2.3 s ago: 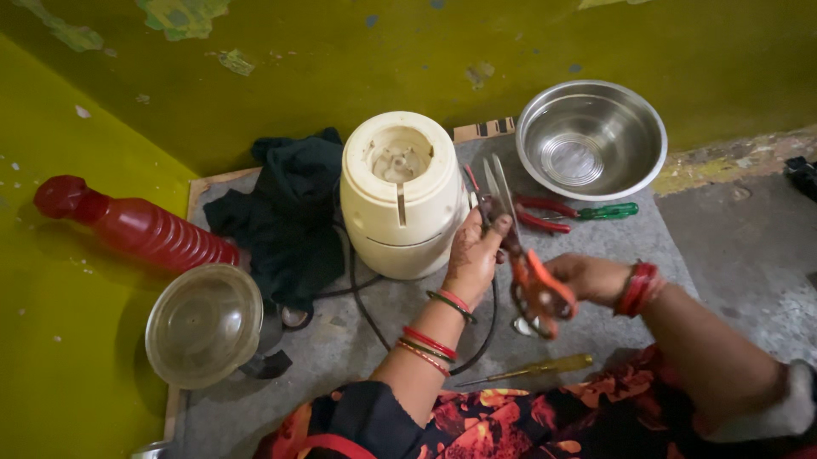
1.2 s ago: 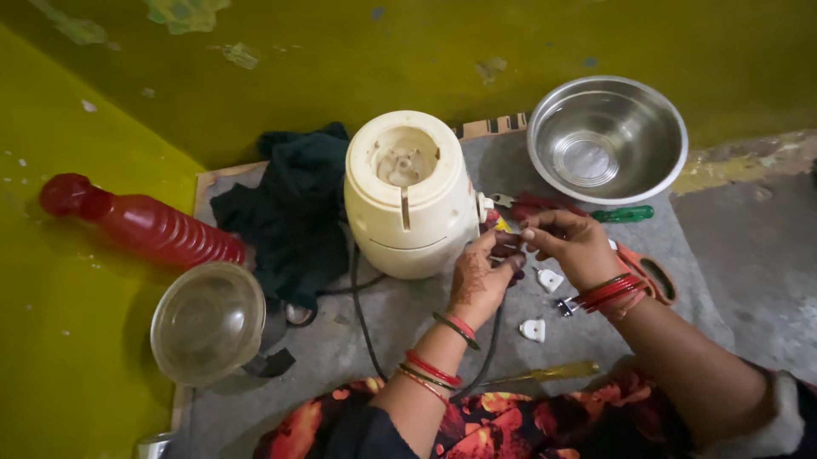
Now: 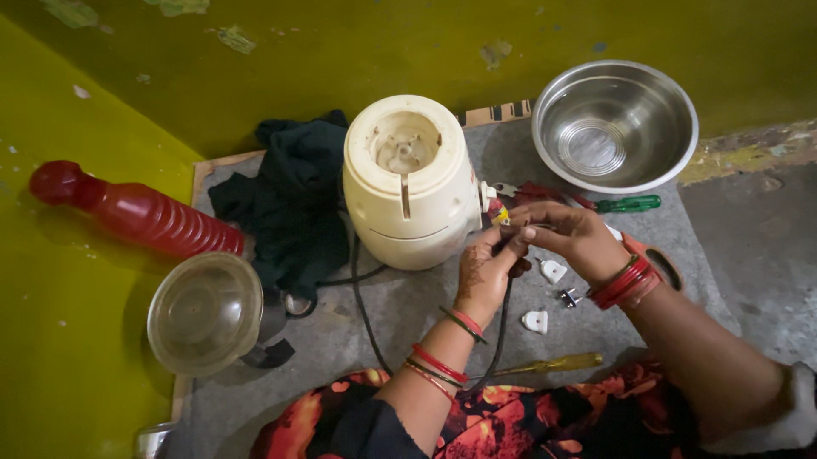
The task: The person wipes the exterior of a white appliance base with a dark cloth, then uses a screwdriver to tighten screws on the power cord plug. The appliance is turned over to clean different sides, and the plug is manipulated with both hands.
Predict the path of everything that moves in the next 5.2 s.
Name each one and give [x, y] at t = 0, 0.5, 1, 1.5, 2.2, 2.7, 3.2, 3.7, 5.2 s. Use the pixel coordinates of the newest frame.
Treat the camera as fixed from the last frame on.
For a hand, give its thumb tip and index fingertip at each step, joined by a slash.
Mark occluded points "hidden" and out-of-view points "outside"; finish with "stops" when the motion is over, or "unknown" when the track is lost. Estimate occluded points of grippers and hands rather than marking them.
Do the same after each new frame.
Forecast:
left hand: [526, 235]/[530, 237] [532, 240]/[537, 244] [519, 237]/[523, 249] [513, 239]/[514, 231] [512, 235]/[506, 232] [509, 234]/[506, 228] [510, 235]/[506, 232] [519, 235]/[516, 231] [517, 237]/[510, 231]
right hand: [530, 232]/[518, 219] [545, 219]/[541, 221] [543, 236]/[525, 210] [538, 226]/[540, 233] [537, 229]/[535, 222] [536, 230]/[530, 214] [533, 216]/[528, 237] [536, 229]/[537, 224] [531, 229]/[533, 228]

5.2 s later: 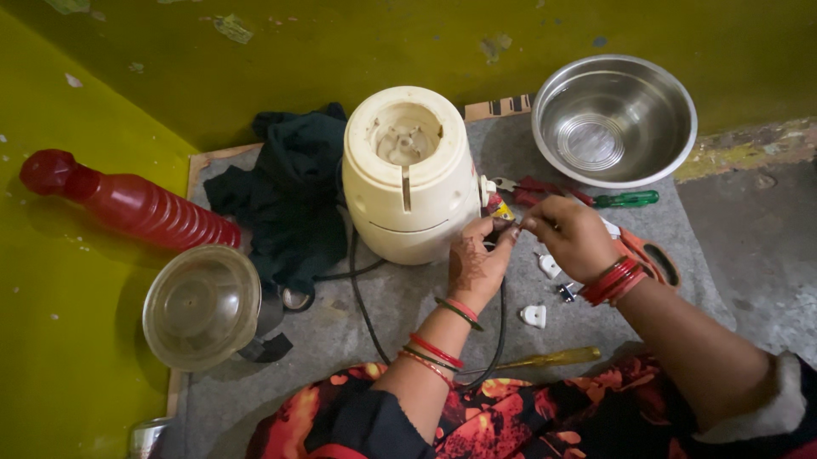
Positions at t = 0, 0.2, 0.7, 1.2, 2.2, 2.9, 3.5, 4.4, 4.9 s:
right hand: [529, 225]/[531, 223] [529, 220]/[532, 239] [529, 229]/[530, 222] [530, 234]/[529, 212] [529, 224]/[532, 220] [532, 215]/[546, 225] [545, 212]/[533, 214] [548, 207]/[537, 214] [539, 214]/[538, 225]

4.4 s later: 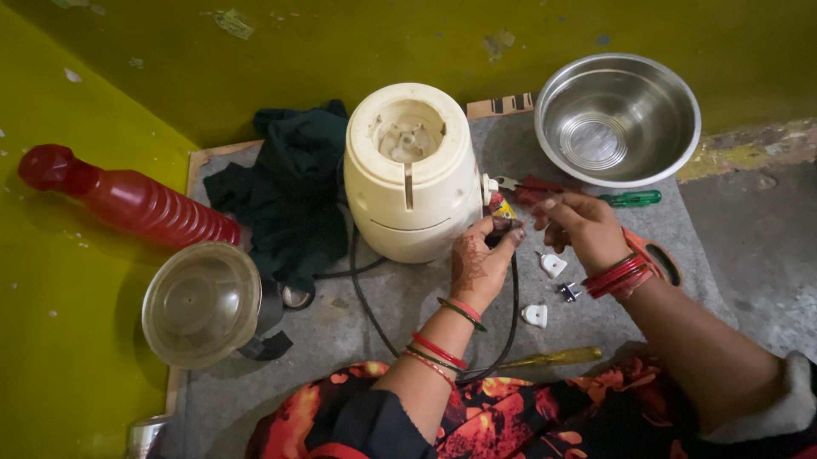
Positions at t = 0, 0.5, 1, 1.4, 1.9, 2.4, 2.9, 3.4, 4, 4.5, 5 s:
blue plug insert with metal pins: [568, 292] [568, 292] [568, 292] [568, 292] [568, 292] [568, 292] [568, 292] [568, 292] [537, 233] [520, 227] [525, 218]
right hand: [549, 206]/[538, 213] [541, 213]/[539, 224] [537, 218]/[538, 228] [534, 222]/[529, 209] [534, 226]/[534, 219] [539, 215]/[534, 227] [533, 222]/[529, 229] [562, 271]/[574, 266] [544, 240]/[544, 239] [530, 241]/[520, 216] [533, 228]/[528, 220]

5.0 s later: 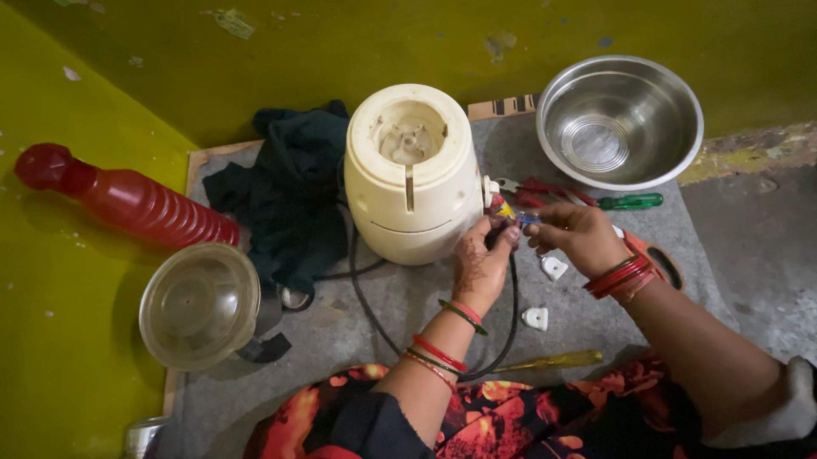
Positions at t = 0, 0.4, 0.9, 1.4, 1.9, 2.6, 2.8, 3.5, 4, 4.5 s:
blue plug insert with metal pins: [526, 221] [529, 220] [527, 223] [526, 225] [522, 229] [513, 225] [513, 224] [513, 234] [515, 209] [505, 207]
yellow screwdriver: [548, 362] [548, 362] [548, 362] [548, 362] [548, 362] [548, 362] [528, 368] [571, 200] [542, 197] [566, 221]
left hand: [516, 228]/[513, 228] [516, 230]/[509, 229] [517, 232]/[510, 231] [514, 233]/[508, 233] [515, 234]/[513, 218] [510, 234]/[504, 224] [508, 233]/[502, 223] [506, 241]/[501, 233] [508, 220]/[502, 212] [497, 216]/[490, 213]
right hand: [534, 230]/[528, 222] [535, 228]/[534, 220] [532, 232]/[530, 219] [529, 238]/[526, 220] [528, 242]/[526, 224] [555, 361]/[554, 336] [542, 372]/[540, 347] [589, 211]/[593, 194] [556, 224]/[557, 214] [569, 252]/[561, 240]

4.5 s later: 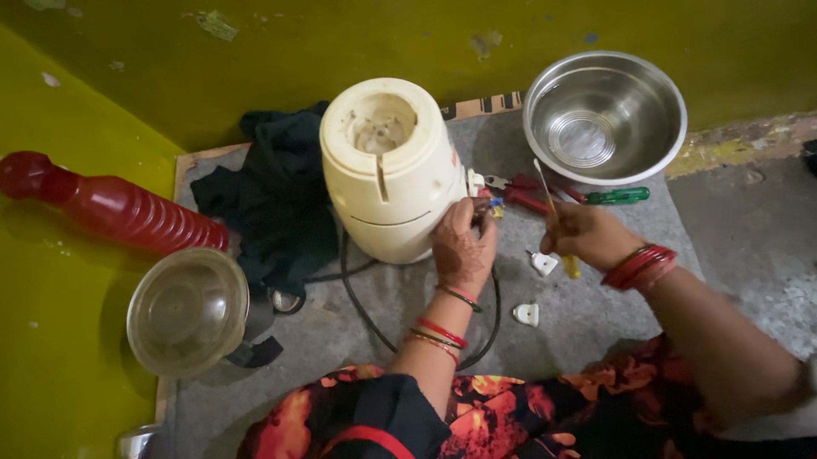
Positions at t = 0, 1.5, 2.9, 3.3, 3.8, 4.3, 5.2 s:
blue plug insert with metal pins: [494, 204] [466, 200] [472, 190] [472, 190] [470, 191] [470, 193] [465, 213]
yellow screwdriver: [554, 217] [534, 232] [538, 228] [538, 228] [532, 228] [532, 230] [523, 249]
white mixer base: [391, 171] [367, 151] stops
left hand: [487, 213]/[481, 211] [464, 203]/[455, 201] [470, 196]/[463, 190] [469, 196]/[463, 190] [469, 196]/[465, 191] [468, 197]/[464, 193] [465, 221]/[456, 218]
right hand: [560, 247]/[552, 236] [528, 259]/[525, 245] [547, 250]/[546, 228] [546, 251]/[546, 228] [538, 244]/[541, 237] [537, 249]/[543, 236] [531, 265]/[530, 250]

